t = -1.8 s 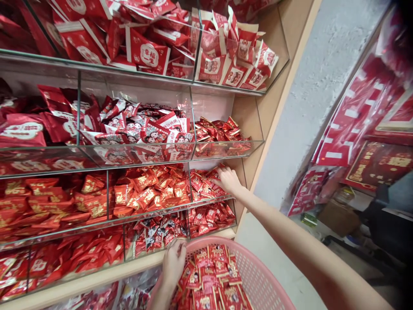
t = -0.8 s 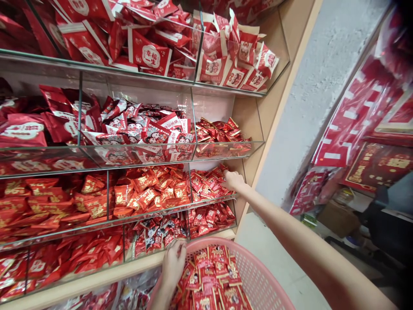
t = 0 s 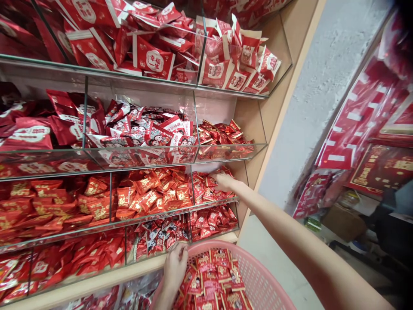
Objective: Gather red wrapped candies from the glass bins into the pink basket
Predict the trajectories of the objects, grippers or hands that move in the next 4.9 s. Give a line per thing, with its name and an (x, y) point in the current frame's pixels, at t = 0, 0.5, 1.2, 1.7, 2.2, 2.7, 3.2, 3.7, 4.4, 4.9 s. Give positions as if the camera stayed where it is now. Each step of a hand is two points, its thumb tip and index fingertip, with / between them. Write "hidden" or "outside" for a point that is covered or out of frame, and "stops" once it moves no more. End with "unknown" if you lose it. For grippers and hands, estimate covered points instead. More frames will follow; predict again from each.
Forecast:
pink plastic basket: (226, 285) (225, 286) (227, 292) (228, 300) (223, 303) (224, 304) (224, 306) stops
handful of red wrapped candies: hidden (217, 184) (219, 183) (232, 223) (234, 288) (234, 288) (236, 289) hidden hidden hidden
right hand: (216, 189)/(208, 177) (212, 189)/(210, 178) (213, 185)/(214, 175) (230, 230)/(224, 215) outside/(232, 294) (239, 309)/(232, 291) (240, 309)/(235, 287) outside/(210, 300) outside/(206, 298) (217, 307)/(208, 303)

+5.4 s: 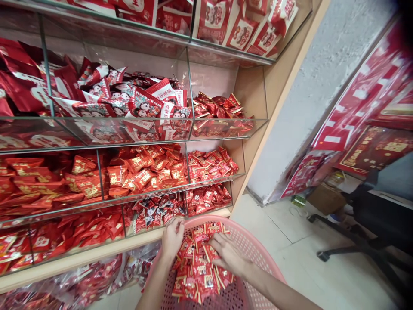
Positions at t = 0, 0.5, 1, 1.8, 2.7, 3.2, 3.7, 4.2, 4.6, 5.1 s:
pink plastic basket: (216, 268) (215, 266) (214, 260) (217, 254) (217, 253) (217, 253) (216, 253) (216, 254) (216, 255) (216, 261)
right hand: (211, 264)/(210, 248) (201, 259)/(203, 239) (202, 235)/(207, 225) (209, 176)/(209, 168) (197, 178)/(203, 164) (199, 177)/(202, 164) (191, 168)/(197, 162) (189, 171)/(195, 160) (191, 173)/(196, 161) (194, 172)/(198, 163)

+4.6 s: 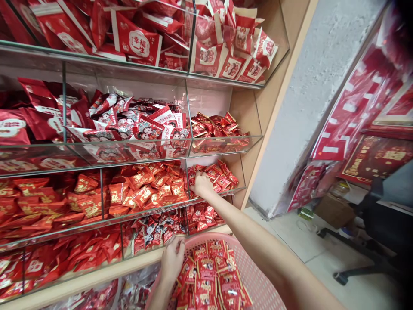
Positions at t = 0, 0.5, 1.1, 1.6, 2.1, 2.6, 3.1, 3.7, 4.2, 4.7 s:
pink plastic basket: (220, 279) (220, 286) (222, 289) stops
handful of red wrapped candies: (197, 177) (197, 179) (201, 171) (209, 240) (199, 247) (202, 246) (202, 245) hidden hidden hidden
left hand: (183, 241)/(186, 241) (184, 241)/(186, 241) (183, 241)/(187, 241) (184, 242)/(187, 242) (183, 241)/(187, 242) (184, 241)/(187, 241) (184, 241)/(187, 242) (178, 237)/(181, 237) (174, 236)/(177, 236) (177, 237)/(180, 238)
right hand: (191, 187)/(196, 175) (194, 186)/(199, 178) (196, 174)/(200, 166) (209, 254)/(201, 234) (203, 259)/(190, 244) (206, 259)/(195, 237) (206, 259)/(200, 240) (198, 270)/(187, 254) (190, 262)/(186, 259) (214, 247)/(212, 232)

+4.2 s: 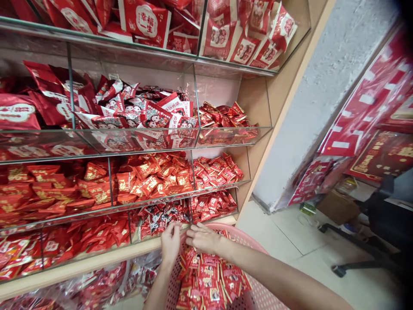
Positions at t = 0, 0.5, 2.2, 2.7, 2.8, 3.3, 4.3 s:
pink plastic basket: (223, 275) (224, 275) (223, 271) (224, 266) (225, 266) (224, 262) (223, 260)
right hand: (194, 249)/(190, 246) (218, 236)/(216, 222) (230, 267)/(227, 257) (220, 190)/(217, 187) (223, 177)/(221, 173) (231, 170)/(231, 164) (222, 173)/(223, 163)

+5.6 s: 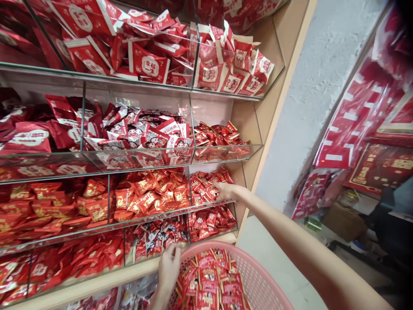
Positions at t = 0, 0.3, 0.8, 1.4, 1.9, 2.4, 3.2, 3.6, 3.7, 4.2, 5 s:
pink plastic basket: (223, 284) (223, 286) (222, 287) (225, 290) (225, 298) (225, 298) (225, 298) (225, 298) (225, 298) (225, 298) (224, 305)
handful of red wrapped candies: (215, 189) (212, 189) (213, 189) (227, 195) (224, 267) (220, 265) (224, 263) (222, 262) (222, 265) (221, 281) (249, 261)
left hand: (181, 245)/(184, 249) (181, 245)/(184, 248) (181, 246)/(184, 248) (181, 246)/(184, 248) (212, 264)/(219, 253) (208, 259)/(211, 263) (207, 260)/(209, 264) (204, 254)/(205, 260) (206, 256)/(206, 263) (215, 263)/(218, 268) (184, 247)/(184, 244)
right hand: (218, 202)/(212, 190) (215, 204)/(209, 191) (211, 200)/(212, 192) (222, 201)/(220, 198) (220, 267)/(217, 271) (220, 263)/(218, 263) (225, 261)/(228, 252) (224, 260)/(226, 252) (225, 266)/(225, 256) (220, 300)/(215, 271) (246, 267)/(249, 264)

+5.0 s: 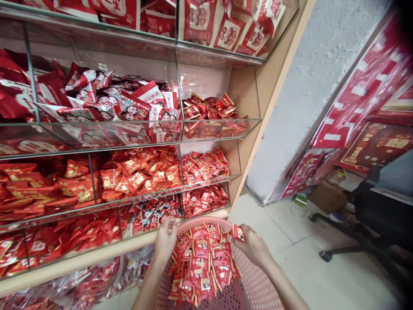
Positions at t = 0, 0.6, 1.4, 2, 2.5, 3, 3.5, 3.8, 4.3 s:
handful of red wrapped candies: (237, 232) (239, 242) (241, 256) (243, 254) (239, 250) (235, 249) (245, 252) (246, 253) (240, 255)

